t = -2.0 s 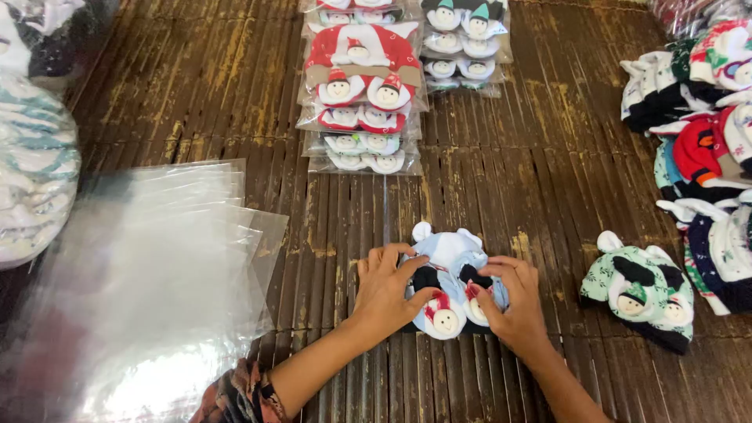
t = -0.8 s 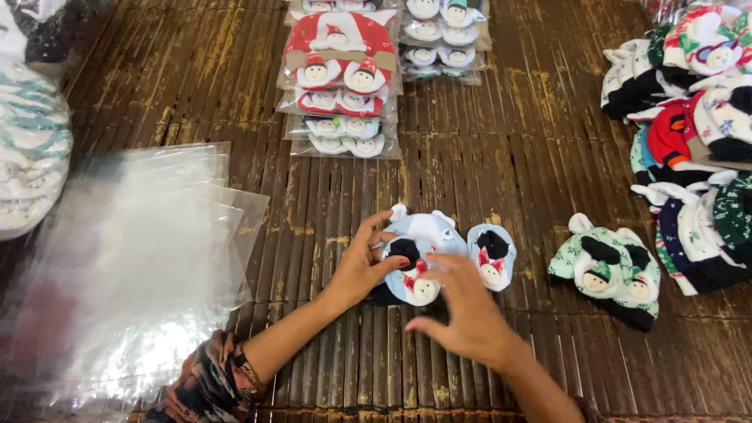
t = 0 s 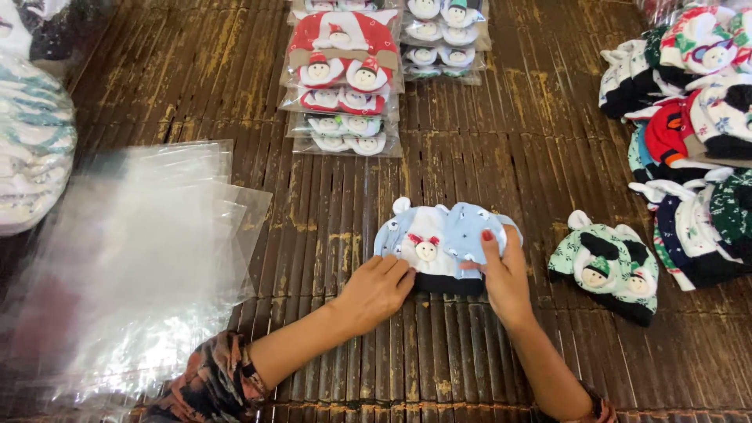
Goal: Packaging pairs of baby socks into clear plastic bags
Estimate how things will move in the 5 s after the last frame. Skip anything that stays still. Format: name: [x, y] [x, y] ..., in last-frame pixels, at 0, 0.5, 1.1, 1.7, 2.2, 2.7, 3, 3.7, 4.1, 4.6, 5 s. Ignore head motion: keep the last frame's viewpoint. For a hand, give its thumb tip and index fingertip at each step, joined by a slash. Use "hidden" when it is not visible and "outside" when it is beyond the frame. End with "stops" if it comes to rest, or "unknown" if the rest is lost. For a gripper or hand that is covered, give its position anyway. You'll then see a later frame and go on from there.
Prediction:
light blue snowman baby sock: [474, 236] [414, 287] [406, 292] [406, 290] [399, 296] [398, 299] [401, 303] [403, 306] [408, 305] [409, 300] [410, 299]
left hand: [406, 281]/[410, 274] [407, 253]/[412, 246] [404, 259]/[408, 255] [400, 253]/[410, 235] [390, 248]/[411, 236] [394, 245]/[410, 235] [409, 290]/[405, 285] [388, 302]/[403, 284] [401, 297]/[407, 286] [398, 294]/[416, 267] [391, 275]/[404, 259]
right hand: [489, 227]/[483, 227] [425, 305]/[413, 285] [419, 309]/[407, 284] [419, 304]/[419, 280] [415, 315]/[411, 295] [408, 320]/[412, 301] [422, 305]/[419, 299] [421, 299]/[423, 290] [424, 300]/[429, 288] [424, 293]/[430, 273] [440, 288]/[429, 275]

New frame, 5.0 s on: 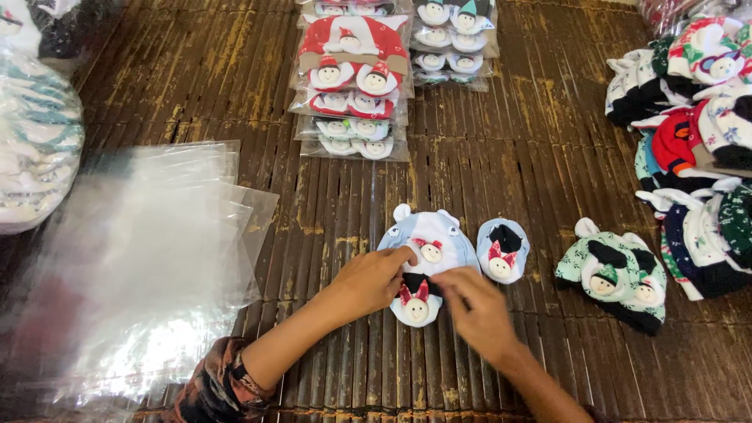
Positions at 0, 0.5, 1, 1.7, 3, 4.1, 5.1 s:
light blue snowman baby sock: [416, 304] [422, 310] [429, 316] [429, 316] [429, 316] [429, 316] hidden
light blue snowman baby sock: [502, 250] [497, 235] [513, 271] hidden [454, 303] [458, 304] [419, 302]
left hand: [395, 279]/[408, 263] [437, 293]/[445, 277] [441, 272]/[442, 270] [458, 279]/[453, 278] [437, 286]/[446, 282] [441, 280]/[456, 273] [398, 291]/[401, 280]
right hand: [445, 293]/[433, 279] [497, 264]/[488, 238] [534, 280]/[531, 256] [455, 311]/[453, 285] [470, 301]/[472, 290] [473, 300]/[475, 281] [431, 297]/[426, 283]

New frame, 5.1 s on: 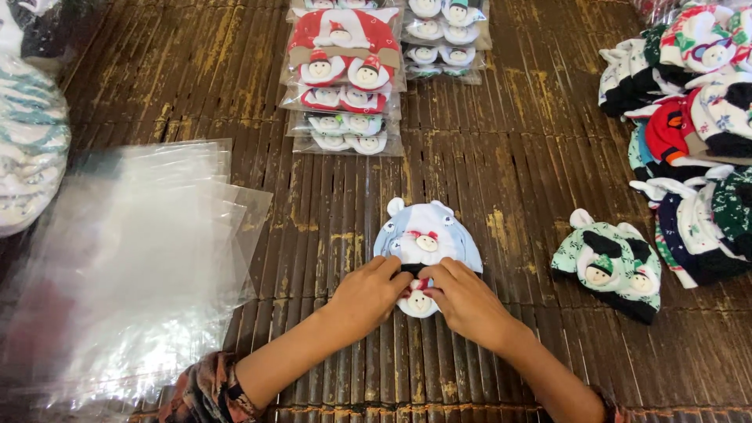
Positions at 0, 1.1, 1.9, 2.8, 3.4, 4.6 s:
light blue baby hat with ears: [428, 243] [427, 244] [433, 244] [433, 244] [433, 244] [479, 313]
light blue snowman baby sock: hidden [419, 302] [418, 303] [418, 303] [418, 303] [482, 381]
light blue snowman baby sock: [419, 300] [459, 303] [458, 302] [458, 302] [458, 302] [528, 369]
clear plastic bag: hidden hidden [151, 266] [349, 254] [421, 213] [421, 219]
left hand: [399, 289]/[401, 278] [414, 289]/[423, 268] [194, 274]/[186, 242] [383, 203]/[378, 203] [407, 275]/[440, 245] [390, 280]/[404, 265]
right hand: [431, 295]/[426, 280] [465, 289]/[463, 279] [494, 272]/[492, 265] [397, 290]/[394, 240] [478, 242]/[477, 253] [509, 315]/[506, 297]

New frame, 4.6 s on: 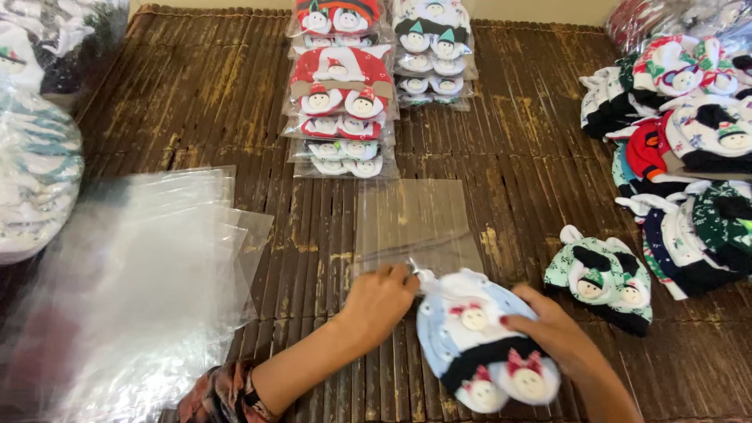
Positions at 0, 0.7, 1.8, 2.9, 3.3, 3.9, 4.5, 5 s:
light blue baby hat with ears: [475, 323] [465, 321] [483, 307] [454, 303] [451, 272] [445, 263] stops
light blue snowman baby sock: [481, 391] [475, 374] [467, 374] [459, 364] [452, 336] [455, 325] [444, 317] [439, 320]
light blue snowman baby sock: [526, 378] [510, 360] [519, 349] [492, 347] [481, 317] [483, 308] hidden hidden
left hand: [387, 293]/[401, 278] [437, 300]/[449, 281] [447, 284]/[462, 260] [456, 305]/[471, 271] [455, 309]/[472, 274] [459, 313]/[468, 279] [450, 293]/[467, 275] [444, 285]/[465, 269]
right hand: [505, 325]/[502, 307] [495, 313]/[494, 307] [426, 320]/[433, 287] [485, 315]/[486, 294] [493, 292]/[485, 276] [512, 331]/[514, 310] [450, 338]/[453, 302] [445, 311]/[439, 302]

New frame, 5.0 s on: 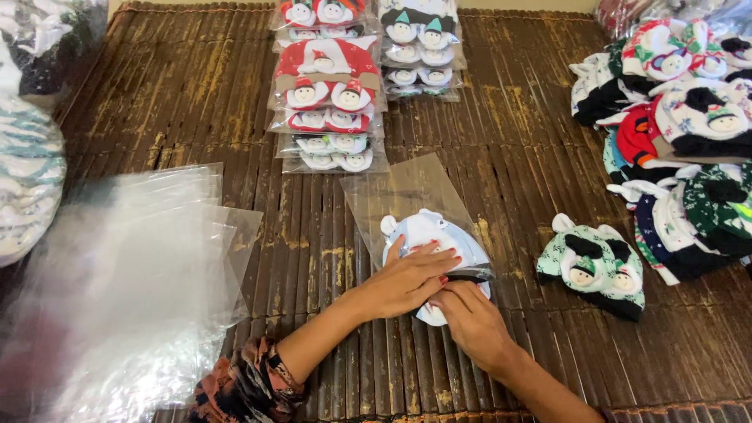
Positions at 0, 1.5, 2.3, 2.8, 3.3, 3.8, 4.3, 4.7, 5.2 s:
light blue baby hat with ears: [432, 253] [431, 250] [416, 225] [405, 211] [408, 209] [411, 213] [411, 213] [416, 205] [408, 216]
light blue snowman baby sock: [431, 314] hidden hidden hidden [406, 248] [396, 249] [396, 252] [400, 227] [395, 254]
light blue snowman baby sock: hidden [477, 297] hidden hidden [439, 238] [432, 250] [432, 252] [440, 227] [430, 255]
clear plastic bag: [415, 229] [419, 230] [415, 229] [413, 232] [417, 237] [414, 243] [412, 244] [417, 215] [409, 228]
left hand: [436, 279]/[457, 262] [452, 307]/[468, 278] [452, 306]/[465, 279] [451, 306]/[465, 280] [372, 264]/[372, 246] [357, 263]/[349, 231] [368, 275]/[365, 271] [355, 245]/[353, 246] [356, 262]/[350, 269]
right hand: [437, 305]/[431, 296] [446, 338]/[444, 305] [405, 285]/[405, 246] [398, 263]/[400, 229] [502, 242]/[498, 239] [477, 260]/[474, 265] [471, 261]/[467, 266] [488, 237]/[481, 237] [474, 263]/[471, 264]

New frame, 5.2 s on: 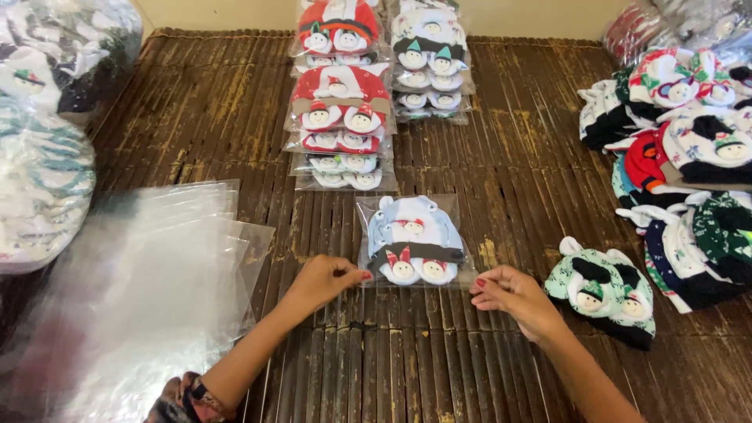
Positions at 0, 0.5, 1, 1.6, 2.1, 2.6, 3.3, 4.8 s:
light blue baby hat with ears: [414, 231] [424, 231] [444, 138] [341, 72] stops
light blue snowman baby sock: [401, 269] [409, 270] [422, 183] [326, 106] [325, 97] stops
light blue snowman baby sock: [436, 270] [444, 273] [462, 187] [358, 104] stops
clear plastic bag: [415, 243] [422, 241] [446, 152] [341, 82] stops
mint green patterned baby hat: [602, 290] [602, 290] [602, 290] [602, 290] [602, 290] [596, 276] [431, 277] [422, 279]
mint green snowman baby sock: [590, 288] [590, 288] [590, 288] [590, 288] [590, 288] [587, 274] [414, 283] [412, 289]
mint green snowman baby sock: [633, 295] [633, 295] [633, 295] [633, 295] [633, 295] [630, 278] [451, 271] [494, 267]
left hand: [362, 277]/[357, 283] [382, 263]/[379, 242] [391, 171]/[398, 165] [309, 113]/[301, 93] [316, 120]/[289, 88] [405, 242]/[411, 227] [413, 263]/[410, 257] [391, 250]/[383, 217]
right hand: [480, 280]/[477, 280] [471, 262]/[475, 242] [500, 187]/[495, 172] [391, 115]/[387, 95] [469, 200]/[456, 193] [567, 318]/[568, 277] [410, 333]/[400, 291] [412, 324]/[412, 285]

